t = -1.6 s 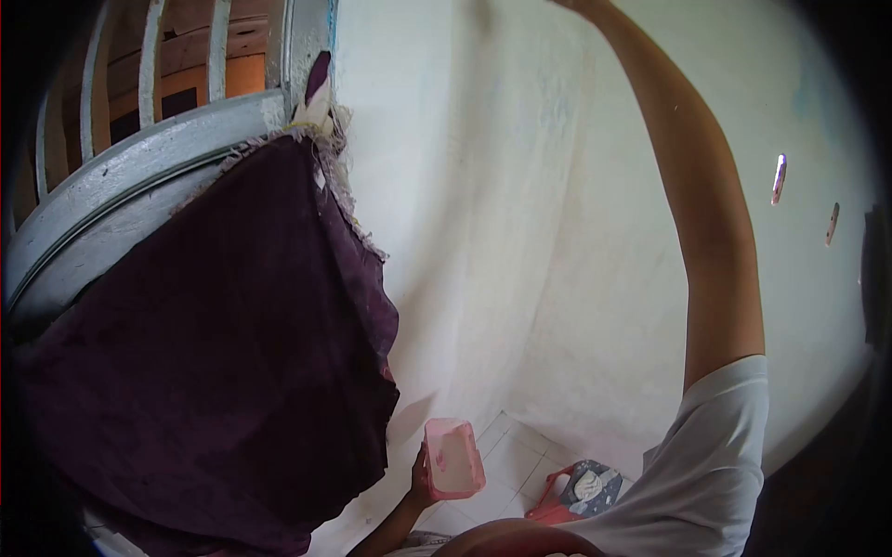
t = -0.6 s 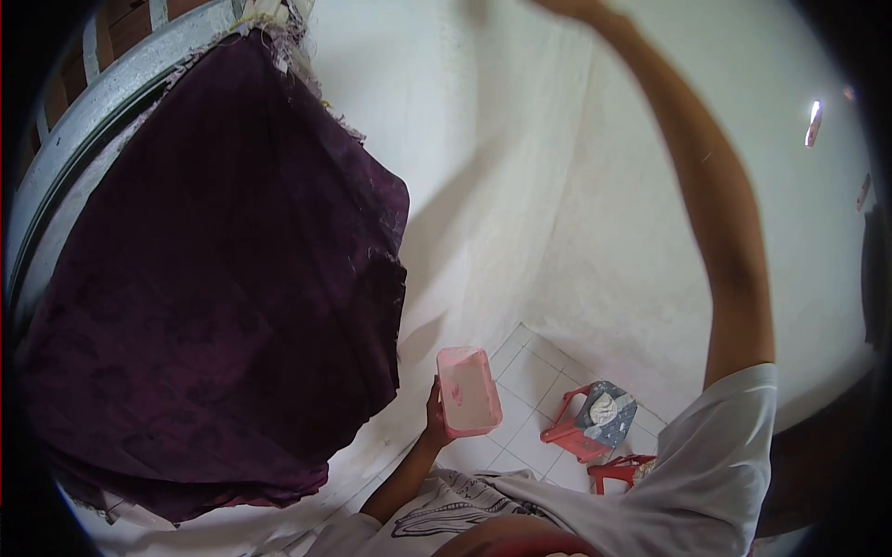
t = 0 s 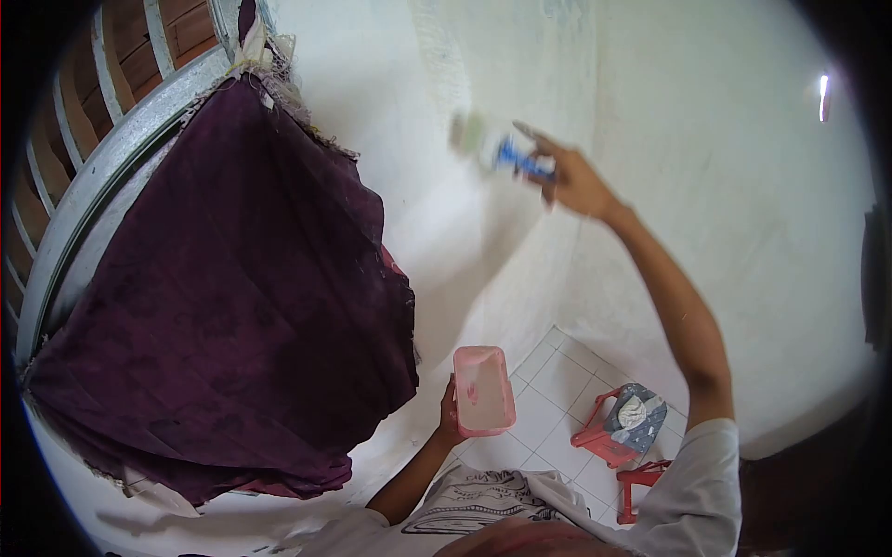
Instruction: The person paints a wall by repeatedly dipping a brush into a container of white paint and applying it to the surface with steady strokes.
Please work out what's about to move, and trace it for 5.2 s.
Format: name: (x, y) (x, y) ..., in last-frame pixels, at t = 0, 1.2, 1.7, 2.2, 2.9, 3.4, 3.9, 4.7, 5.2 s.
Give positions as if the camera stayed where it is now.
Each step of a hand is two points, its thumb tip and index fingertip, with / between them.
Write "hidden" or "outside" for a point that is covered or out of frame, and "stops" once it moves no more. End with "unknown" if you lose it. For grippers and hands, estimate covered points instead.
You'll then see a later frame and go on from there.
pink plastic paint container: (482, 390) hidden (450, 395) (448, 382) (462, 393) (484, 394) (489, 386) (485, 384) (481, 380)
blue-handled paintbrush: (499, 150) hidden (491, 211) (479, 141) (453, 20) (484, 220) (493, 143) outside (492, 235)

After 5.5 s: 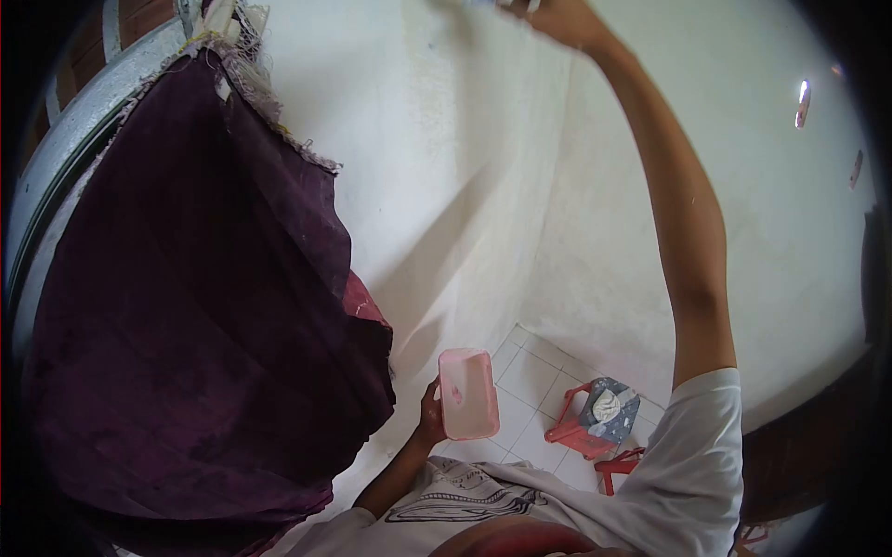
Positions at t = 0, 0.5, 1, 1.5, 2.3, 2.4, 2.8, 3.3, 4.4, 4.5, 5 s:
pink plastic paint container: (468, 394) (467, 389) (519, 382) (542, 401) (572, 396) (576, 399) (593, 406) (602, 404) (602, 402) (600, 401) (596, 415)
blue-handled paintbrush: (495, 3) (502, 298) (567, 379) (550, 401) (572, 416) (586, 411) (603, 405) (625, 395) (622, 408) (624, 402) (612, 413)
left hand: (441, 375)/(475, 367) (433, 370)/(461, 367) (541, 393)/(541, 372) (519, 369)/(554, 372) (558, 368)/(582, 367) (556, 369)/(583, 372) (572, 380)/(596, 380) (581, 375)/(601, 376) (583, 378)/(603, 380) (580, 376)/(600, 376) (575, 386)/(595, 389)
right hand: (501, 6)/outside (514, 315)/(509, 303) (585, 402)/(585, 384) (567, 405)/(557, 399) (592, 415)/(579, 414) (603, 412)/(589, 411) (620, 411)/(608, 410) (642, 399)/(635, 384) (642, 413)/(630, 405) (645, 410)/(633, 398) (637, 416)/(627, 409)

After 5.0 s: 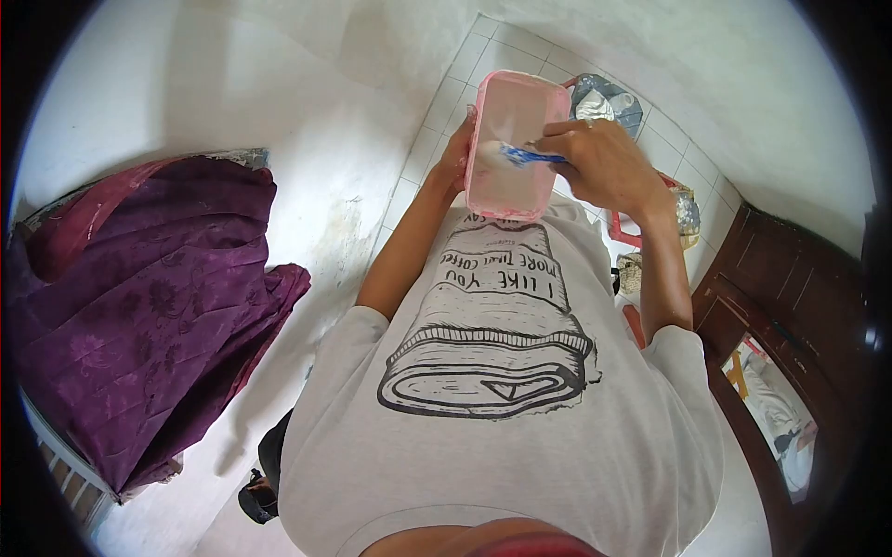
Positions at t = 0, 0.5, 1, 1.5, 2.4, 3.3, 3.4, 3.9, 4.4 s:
pink plastic paint container: (514, 145) (499, 122) (488, 127) (389, 135) (295, 193) (289, 199) (294, 201) (290, 177) (305, 160)
blue-handled paintbrush: (513, 155) (495, 148) (545, 140) (421, 76) hidden hidden (104, 44) hidden hidden
left hand: (465, 101)/(512, 102) (454, 92)/(505, 85) (437, 102)/(488, 89) (341, 131)/(376, 101) (261, 183)/(295, 158) (251, 186)/(287, 162) (257, 189)/(294, 165) (253, 178)/(282, 152) (267, 166)/(295, 135)
right hand: (564, 165)/(544, 150) (540, 168)/(516, 145) (588, 170)/(579, 150) (460, 103)/(466, 78) unknown

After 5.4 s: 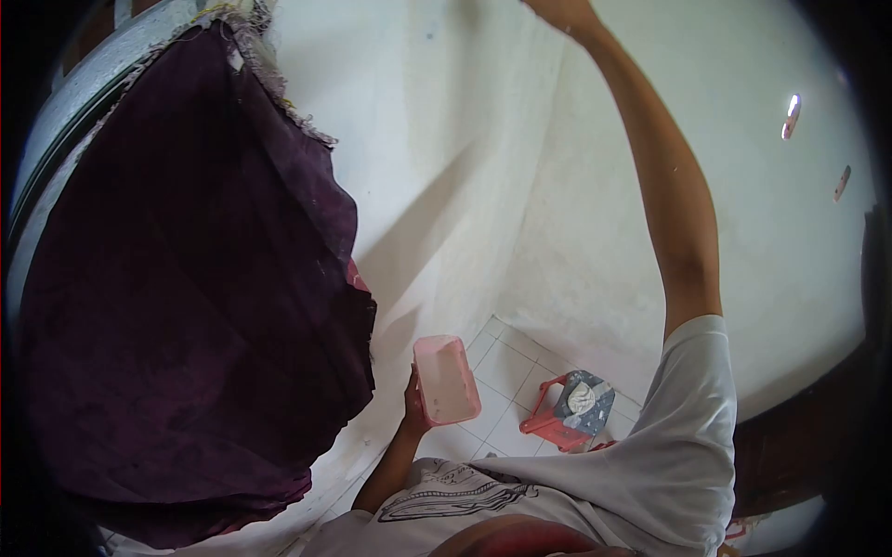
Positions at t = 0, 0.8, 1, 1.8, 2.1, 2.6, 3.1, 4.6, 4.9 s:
pink plastic paint container: (446, 380) (429, 395) (431, 405) (437, 397) (440, 395) (449, 389) (455, 383) (437, 382) (438, 387)
blue-handled paintbrush: hidden outside outside (462, 145) (455, 208) (491, 72) (461, 240) (456, 236) (452, 94)
left hand: (412, 366)/(445, 356) (395, 378)/(434, 367) (402, 385)/(437, 379) (404, 381)/(435, 375) (409, 380)/(440, 372) (417, 373)/(450, 364) (420, 368)/(454, 361) (409, 365)/(444, 359) (408, 368)/(445, 362)
right hand: outside outside outside (502, 30)/(496, 21) (468, 223)/(460, 207) (513, 86)/(510, 98) (473, 241)/(478, 247) (472, 240)/(475, 246) (477, 101)/(483, 107)

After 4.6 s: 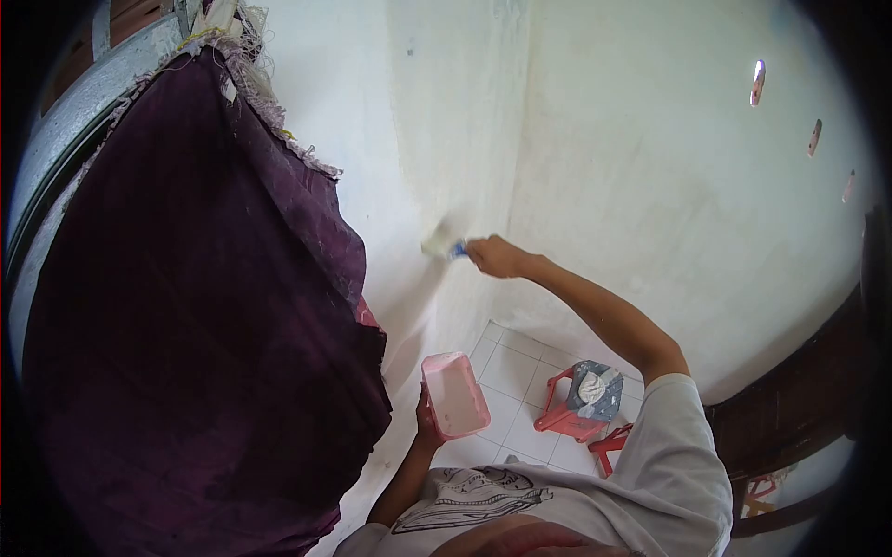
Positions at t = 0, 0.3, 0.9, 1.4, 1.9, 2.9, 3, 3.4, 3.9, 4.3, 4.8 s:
pink plastic paint container: (454, 394) (456, 399) (455, 402) (450, 404) (449, 413) (470, 399) (464, 395) (457, 387) (451, 389) (455, 381) (451, 374)
blue-handled paintbrush: (453, 249) (437, 110) (449, 270) (423, 138) (453, 198) (444, 180) (438, 225) (445, 229) (452, 298) (470, 139) (475, 261)
left hand: (424, 382)/(457, 371) (424, 385)/(459, 374) (423, 389)/(456, 377) (421, 393)/(453, 381) (418, 406)/(447, 390) (440, 397)/(463, 377) (432, 392)/(457, 373) (427, 373)/(457, 365) (420, 376)/(448, 368) (426, 369)/(458, 358) (421, 363)/(451, 352)
right hand: (470, 251)/(472, 256) (463, 115)/(468, 120) (463, 265)/(468, 267) (440, 153)/(440, 159) (463, 206)/(475, 221) (459, 193)/(458, 214) (450, 238)/(447, 250) (459, 231)/(467, 241) (458, 296)/(463, 301) (478, 151)/(481, 170) (494, 273)/(491, 278)

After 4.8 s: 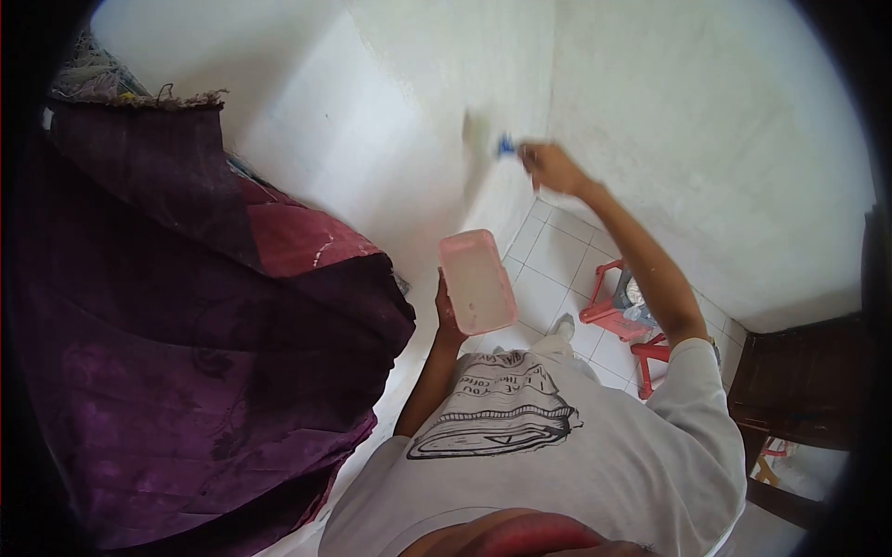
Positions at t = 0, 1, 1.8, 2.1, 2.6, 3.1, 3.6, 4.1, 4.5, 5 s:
pink plastic paint container: (477, 281) (475, 285) (471, 294) (479, 294) (471, 283) (481, 269) (479, 265) (486, 259) stops
blue-handled paintbrush: (502, 145) (455, 33) (467, 117) (480, 79) (492, 180) (465, 38) (511, 99) (470, 66) (523, 41) (482, 119)
left hand: (441, 270)/(477, 254) (438, 273)/(472, 257) (437, 285)/(477, 264) (445, 279)/(487, 264) (438, 275)/(479, 256) (449, 258)/(489, 242) (449, 251)/(488, 239) (456, 248)/(494, 233) (446, 254)/(480, 237) (449, 246)/(487, 230)
right hand: (526, 159)/(523, 165) (477, 58)/(477, 47) (483, 135)/(475, 120) (505, 88)/(491, 82) (502, 169)/(493, 161) (484, 56)/(481, 47) (519, 122)/(512, 116) (487, 81)/(495, 88) (542, 52)/(544, 41) (501, 124)/(489, 118)

